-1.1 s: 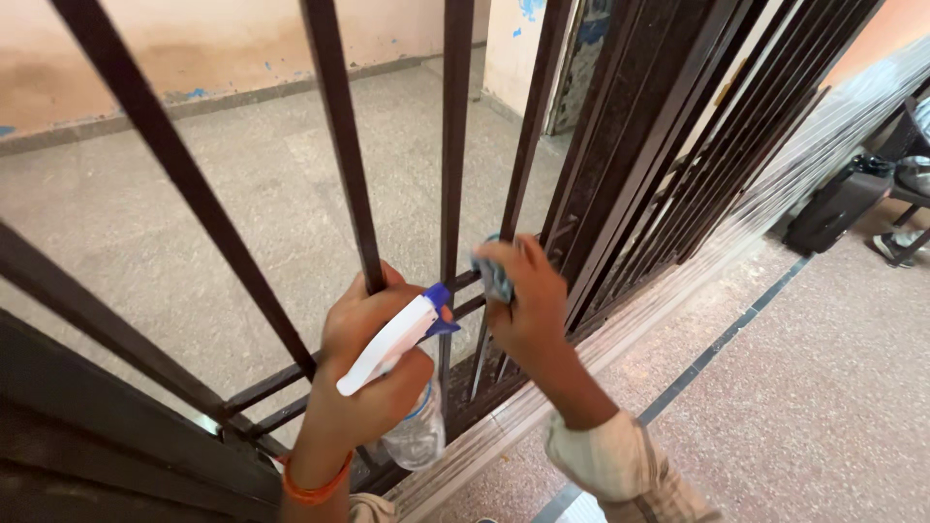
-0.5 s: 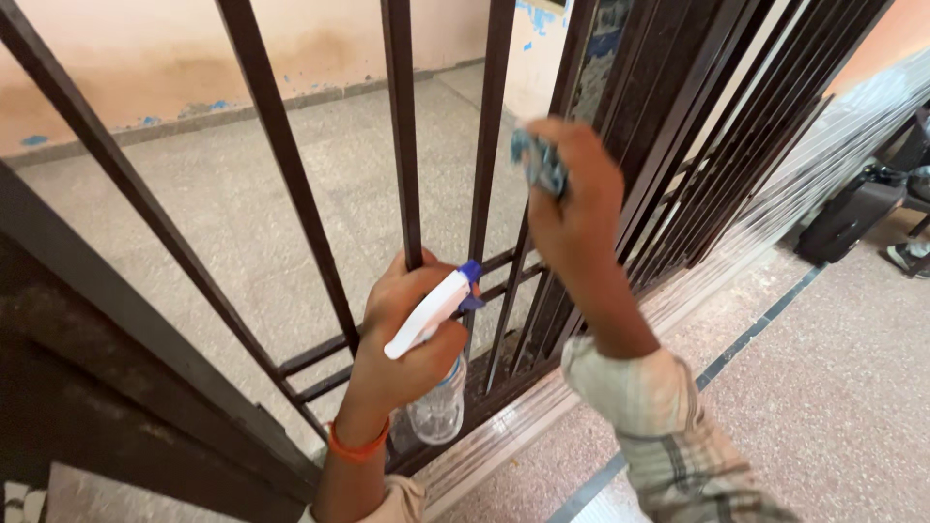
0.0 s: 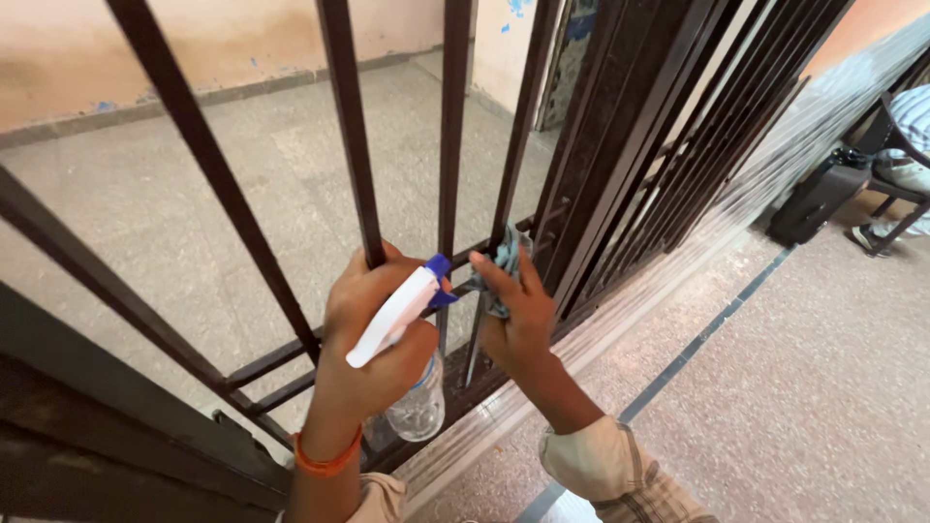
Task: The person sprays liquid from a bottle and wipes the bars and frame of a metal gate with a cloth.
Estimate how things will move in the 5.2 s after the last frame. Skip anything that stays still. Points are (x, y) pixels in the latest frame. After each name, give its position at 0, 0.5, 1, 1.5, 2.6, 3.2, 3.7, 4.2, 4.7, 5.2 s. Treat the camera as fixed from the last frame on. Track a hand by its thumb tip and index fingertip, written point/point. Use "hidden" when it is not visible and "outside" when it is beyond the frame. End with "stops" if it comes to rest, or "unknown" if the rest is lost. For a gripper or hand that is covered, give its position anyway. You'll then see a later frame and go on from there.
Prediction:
clear spray bottle with white and blue trigger: (410, 353) (406, 343) (427, 317) (443, 312) (440, 319) (442, 310) stops
blue-grey cleaning cloth: (504, 270) (480, 259) (495, 274) (497, 276) (500, 293) (486, 309) (476, 334) (483, 303) (477, 342) (468, 355)
left hand: (411, 325)/(437, 286) (400, 332)/(428, 289) (412, 310)/(440, 268) (429, 309)/(456, 268) (431, 307)/(454, 267) (433, 300)/(458, 259) stops
right hand: (499, 295)/(479, 252) (485, 267)/(517, 227) (511, 290)/(508, 271) (497, 285)/(519, 260) (493, 297)/(527, 260) (485, 313)/(533, 273) (481, 334)/(501, 297) (482, 307)/(520, 266) (473, 346)/(494, 303) (465, 354)/(466, 333)

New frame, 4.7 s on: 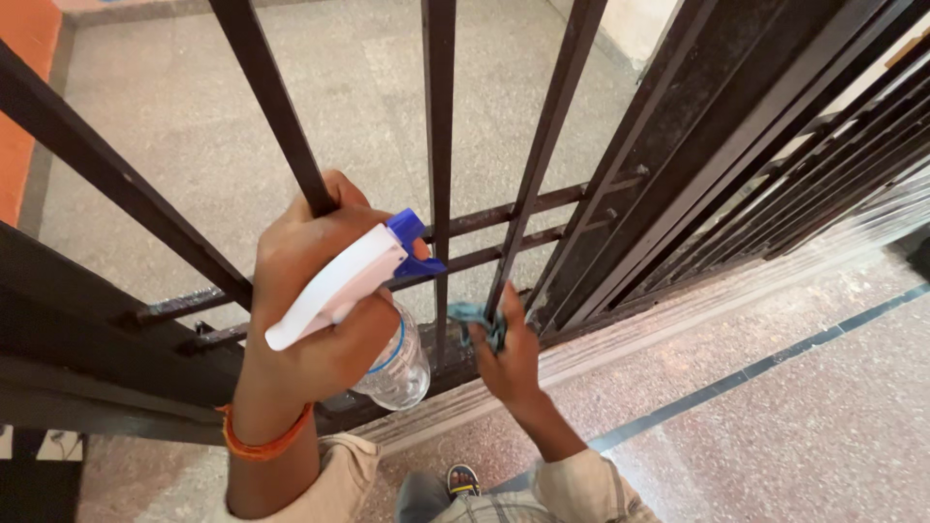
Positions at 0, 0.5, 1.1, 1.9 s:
blue-grey cleaning cloth: (478, 321) (470, 329) (473, 300) (462, 344)
left hand: (362, 300)/(410, 245) (360, 296)/(405, 241) (348, 298)/(388, 247) (355, 298)/(388, 261)
right hand: (473, 324)/(508, 280) (467, 326)/(473, 304) (465, 303)/(472, 280) (458, 344)/(462, 334)

